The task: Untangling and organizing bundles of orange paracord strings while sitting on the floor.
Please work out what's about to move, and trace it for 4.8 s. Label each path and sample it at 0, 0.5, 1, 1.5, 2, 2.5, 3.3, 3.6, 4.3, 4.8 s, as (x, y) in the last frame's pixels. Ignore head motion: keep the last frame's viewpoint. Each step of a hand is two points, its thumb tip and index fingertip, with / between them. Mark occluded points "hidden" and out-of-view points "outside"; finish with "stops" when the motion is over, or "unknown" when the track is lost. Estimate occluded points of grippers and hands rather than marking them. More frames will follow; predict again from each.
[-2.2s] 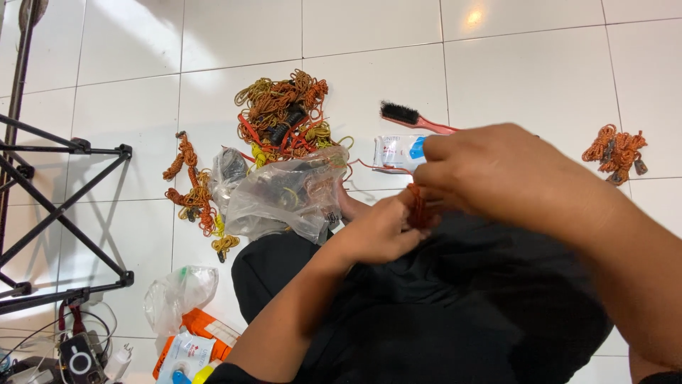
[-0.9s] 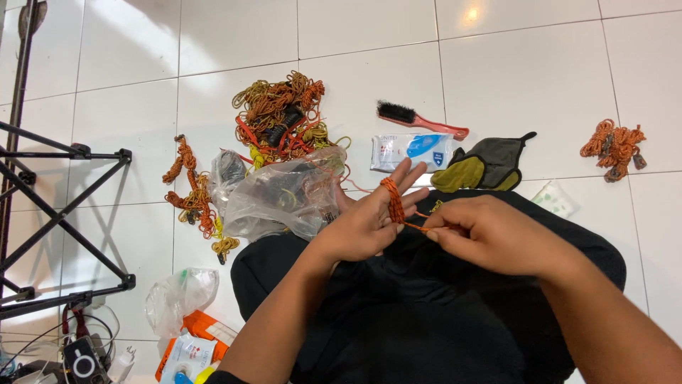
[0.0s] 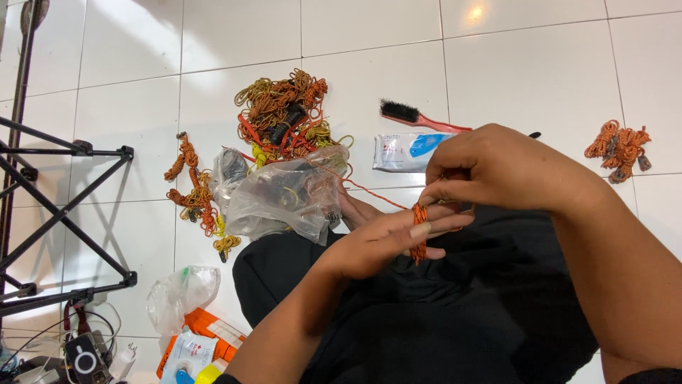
orange paracord: (419, 231) (416, 236) (420, 239) (417, 236) (384, 195) (374, 181) (436, 255) (409, 229) (365, 171) (375, 180)
left hand: (423, 225)/(466, 220) (422, 228)/(451, 234) (426, 224)/(442, 247) (418, 219)/(452, 208) (382, 178)/(402, 154) (366, 188)/(383, 145) (412, 228)/(475, 249) (359, 195)/(449, 199) (299, 146)/(375, 132) (337, 159)/(387, 148)
right hand: (433, 196)/(437, 191) (430, 182)/(429, 179) (421, 184)/(417, 182) (422, 182)/(418, 182) (404, 230)/(390, 232) (421, 276)/(433, 282) (450, 111)/(439, 104) (417, 150)/(415, 150) (408, 232)/(401, 225) (420, 244)/(413, 239)

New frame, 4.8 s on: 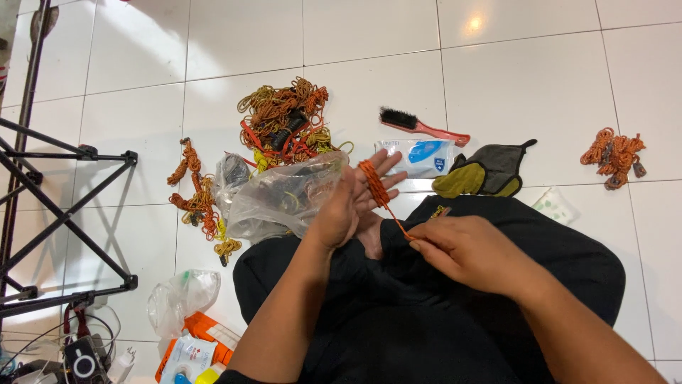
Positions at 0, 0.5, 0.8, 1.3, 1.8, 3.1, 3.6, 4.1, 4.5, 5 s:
orange paracord: (374, 183) (421, 245) (408, 236) (391, 211) (366, 186) (407, 240) (395, 235) (398, 227) (337, 175) (375, 209)
left hand: (337, 163)/(386, 152) (392, 213)/(455, 228) (376, 200)/(446, 212) (356, 182)/(417, 173) (340, 168)/(376, 153) (402, 207)/(441, 226) (393, 205)/(431, 222) (404, 210)/(424, 211) (325, 158)/(350, 136) (376, 201)/(405, 228)
right hand: (419, 246)/(411, 242) (430, 208)/(421, 206) (428, 204)/(418, 205) (412, 220)/(395, 219) (426, 249)/(414, 255) (434, 185)/(426, 191) (416, 198)/(412, 206) (432, 204)/(427, 208) (421, 254)/(421, 259) (461, 236)/(384, 160)

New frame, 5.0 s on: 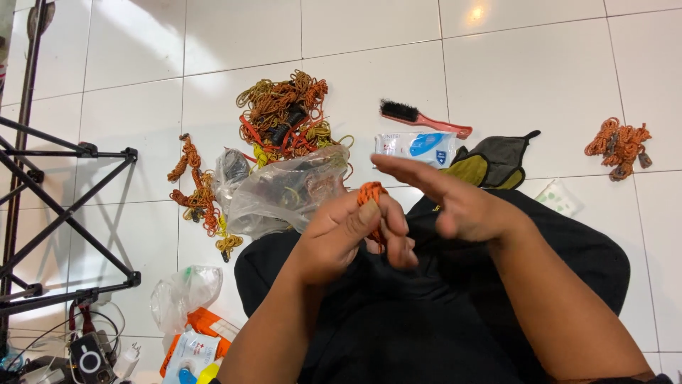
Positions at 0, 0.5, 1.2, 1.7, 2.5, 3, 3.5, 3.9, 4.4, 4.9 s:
orange paracord: (371, 205) (376, 186) (398, 178) (397, 184) (404, 189) (407, 201) (428, 177) (419, 181) (425, 183) (397, 192)
left hand: (371, 197)/(401, 223) (370, 183)/(392, 217) (374, 164)/(390, 209) (372, 162)/(404, 142) (401, 190)/(426, 179) (392, 192)/(421, 189) (420, 201)/(416, 175) (357, 163)/(368, 169) (375, 199)/(396, 169) (393, 188)/(413, 205)
right hand: (458, 231)/(380, 155) (396, 197)/(379, 199) (408, 184)/(401, 193) (414, 180)/(389, 185) (407, 198)/(404, 188) (406, 211)/(407, 202) (430, 187)/(410, 192) (420, 183)/(406, 201) (429, 185)/(417, 201) (403, 214)/(394, 226)

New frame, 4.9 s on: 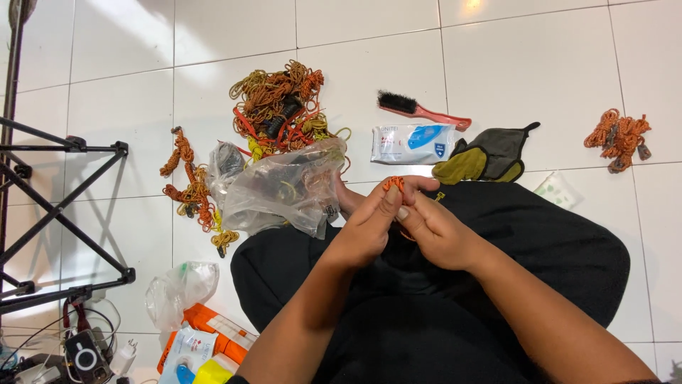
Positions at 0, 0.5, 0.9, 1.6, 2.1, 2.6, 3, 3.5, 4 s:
orange paracord: (394, 190) (392, 202) (378, 197) (369, 179) (388, 194) (392, 209) (379, 219) (375, 222) (371, 225)
left hand: (390, 186)/(411, 203) (390, 183)/(413, 207) (364, 168)/(399, 184) (347, 162)/(365, 175) (358, 167)/(381, 187) (369, 174)/(384, 199) (360, 172)/(360, 209) (354, 175)/(352, 215) (356, 181)/(358, 220)
right hand: (401, 212)/(391, 224) (389, 220)/(401, 219) (404, 224)/(401, 218) (389, 220)/(377, 208) (385, 223)/(381, 212) (395, 221)/(400, 213) (405, 211)/(405, 199) (401, 217)/(394, 205) (412, 234)/(390, 238)

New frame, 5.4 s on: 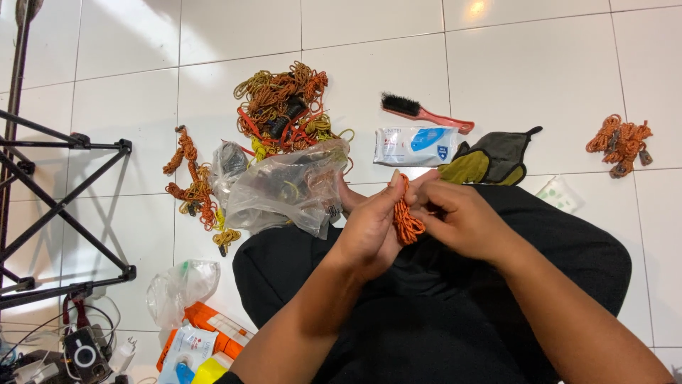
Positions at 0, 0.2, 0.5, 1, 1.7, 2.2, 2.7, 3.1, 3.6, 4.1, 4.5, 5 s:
orange paracord: (405, 217) (404, 215) (397, 211) (392, 195) (383, 202) (413, 192) (407, 205) (409, 194) (419, 187) (424, 189) (420, 186) (401, 168)
left hand: (394, 162)/(409, 194) (394, 163)/(408, 199) (393, 180)/(405, 209) (397, 171)/(405, 206) (369, 159)/(379, 191) (397, 184)/(407, 218) (433, 222)/(420, 205) (411, 207)/(411, 186) (413, 196)/(412, 183) (408, 199)/(410, 187) (400, 197)/(403, 186) (385, 177)/(386, 168)
right hand: (412, 218)/(422, 216) (420, 215)/(421, 219) (408, 221)/(408, 215) (402, 221)/(410, 213) (406, 221)/(395, 217) (405, 201)/(402, 176) (410, 190)/(407, 183) (428, 176)/(421, 180) (433, 168)/(426, 174) (439, 171)/(433, 155) (436, 169)/(428, 168) (423, 208)/(432, 179)

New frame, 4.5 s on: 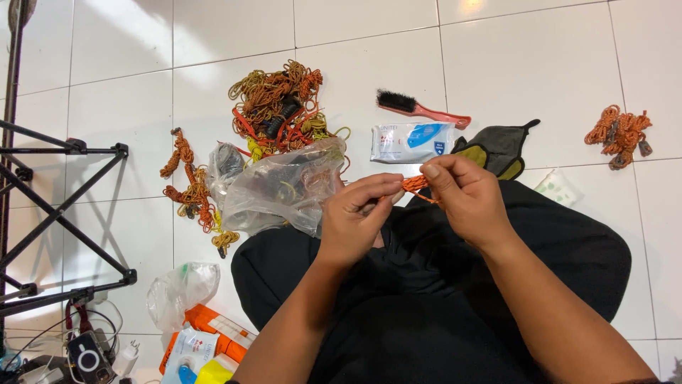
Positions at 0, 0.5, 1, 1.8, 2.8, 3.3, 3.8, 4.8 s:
orange paracord: (415, 183) (396, 165) (426, 201) (406, 182) (396, 168) (399, 175) (435, 214) (400, 176)
left hand: (394, 195)/(397, 183) (380, 175)/(380, 166) (403, 213)/(411, 207) (383, 190)/(382, 182) (376, 179)/(378, 174) (379, 180)/(386, 177) (400, 220)/(405, 222) (378, 188)/(382, 182)
right hand: (430, 166)/(422, 165) (418, 205)/(427, 176) (418, 183)/(415, 173) (395, 199)/(400, 202) (397, 197)/(390, 194) (402, 207)/(398, 196) (419, 191)/(415, 190) (404, 211)/(399, 201)

